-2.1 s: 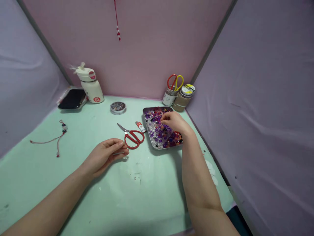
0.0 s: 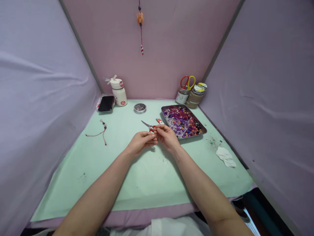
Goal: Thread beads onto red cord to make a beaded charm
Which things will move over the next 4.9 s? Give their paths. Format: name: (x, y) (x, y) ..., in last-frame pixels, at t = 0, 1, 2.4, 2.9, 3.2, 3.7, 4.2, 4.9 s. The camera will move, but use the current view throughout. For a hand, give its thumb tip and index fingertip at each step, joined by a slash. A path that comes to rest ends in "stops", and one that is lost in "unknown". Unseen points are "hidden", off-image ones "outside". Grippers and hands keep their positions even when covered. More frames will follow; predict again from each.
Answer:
left hand: (157, 135)/(156, 137) (156, 136)/(155, 137) (150, 129)/(149, 130) (150, 129)/(150, 130) (151, 129)/(150, 131) (151, 130)/(151, 131) (153, 131)/(153, 132) (153, 131)/(153, 133)
right hand: (157, 128)/(157, 127) (156, 131)/(157, 127) (172, 120)/(171, 122) (174, 117)/(171, 118) (160, 122)/(159, 121) (154, 127)/(155, 125) stops

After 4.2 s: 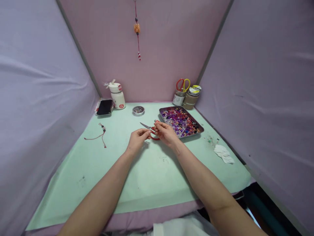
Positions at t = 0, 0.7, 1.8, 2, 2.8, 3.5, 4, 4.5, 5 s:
right hand: (157, 124)/(155, 124) (155, 126)/(154, 125) (155, 126)/(154, 125) (155, 127)/(154, 125) (154, 128)/(153, 129) (153, 128)/(153, 131) (153, 128)/(153, 131) (164, 120)/(163, 122) (172, 118)/(171, 120)

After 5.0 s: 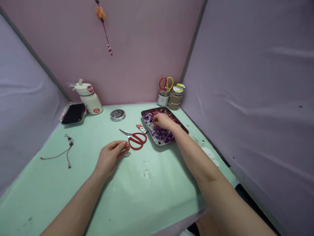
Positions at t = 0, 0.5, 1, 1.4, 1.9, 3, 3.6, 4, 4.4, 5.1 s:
left hand: (127, 141)/(127, 143) (127, 142)/(127, 144) (127, 142)/(128, 144) (129, 146)/(130, 148) (129, 146)/(130, 149) (129, 147)/(130, 149) (129, 147)/(130, 148) (129, 147)/(130, 149) (130, 147)/(131, 148) (128, 144)/(130, 144)
right hand: (155, 123)/(154, 125) (153, 125)/(153, 127) (140, 125)/(138, 125) (130, 138)/(132, 135) (129, 140)/(131, 137) (128, 142)/(131, 138) (128, 142)/(131, 138) (128, 143)/(130, 139) (129, 142)/(130, 138) (128, 141)/(130, 141)

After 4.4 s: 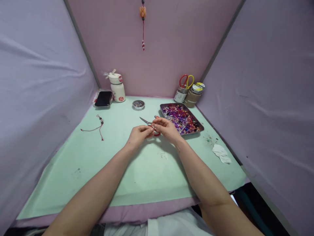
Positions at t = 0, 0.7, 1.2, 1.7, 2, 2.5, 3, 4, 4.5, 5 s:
left hand: (155, 129)/(154, 131) (153, 127)/(152, 128) (152, 129)/(152, 130) (154, 127)/(153, 128) (150, 126)/(149, 127) (149, 127)/(149, 127) (148, 129)/(150, 129) stops

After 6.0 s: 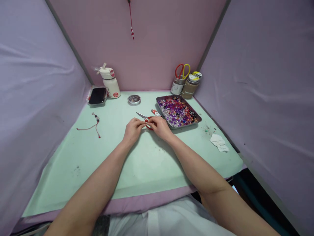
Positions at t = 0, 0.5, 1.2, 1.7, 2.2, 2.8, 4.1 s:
thin thread with clear beads: (146, 127) (146, 127) (144, 123) (145, 120) (143, 122) (141, 123) (147, 128)
left hand: (145, 124)/(148, 124) (142, 123)/(143, 124) (137, 119)/(137, 120) (130, 118)/(130, 119) (132, 116)/(130, 117) (135, 114)/(133, 115) (150, 124)/(150, 124)
right hand: (149, 123)/(148, 125) (150, 121)/(149, 123) (155, 117)/(154, 120) (160, 115)/(157, 118) (160, 113)/(159, 117) (153, 116)/(155, 120) (149, 118)/(150, 122)

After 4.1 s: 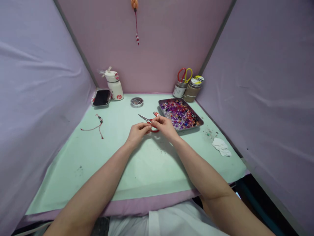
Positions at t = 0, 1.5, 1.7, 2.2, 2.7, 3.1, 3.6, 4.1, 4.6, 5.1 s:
right hand: (151, 121)/(153, 124) (170, 109)/(169, 111) (170, 109)/(169, 112) (168, 110)/(167, 111) (155, 116)/(156, 117) (155, 121)/(155, 120) stops

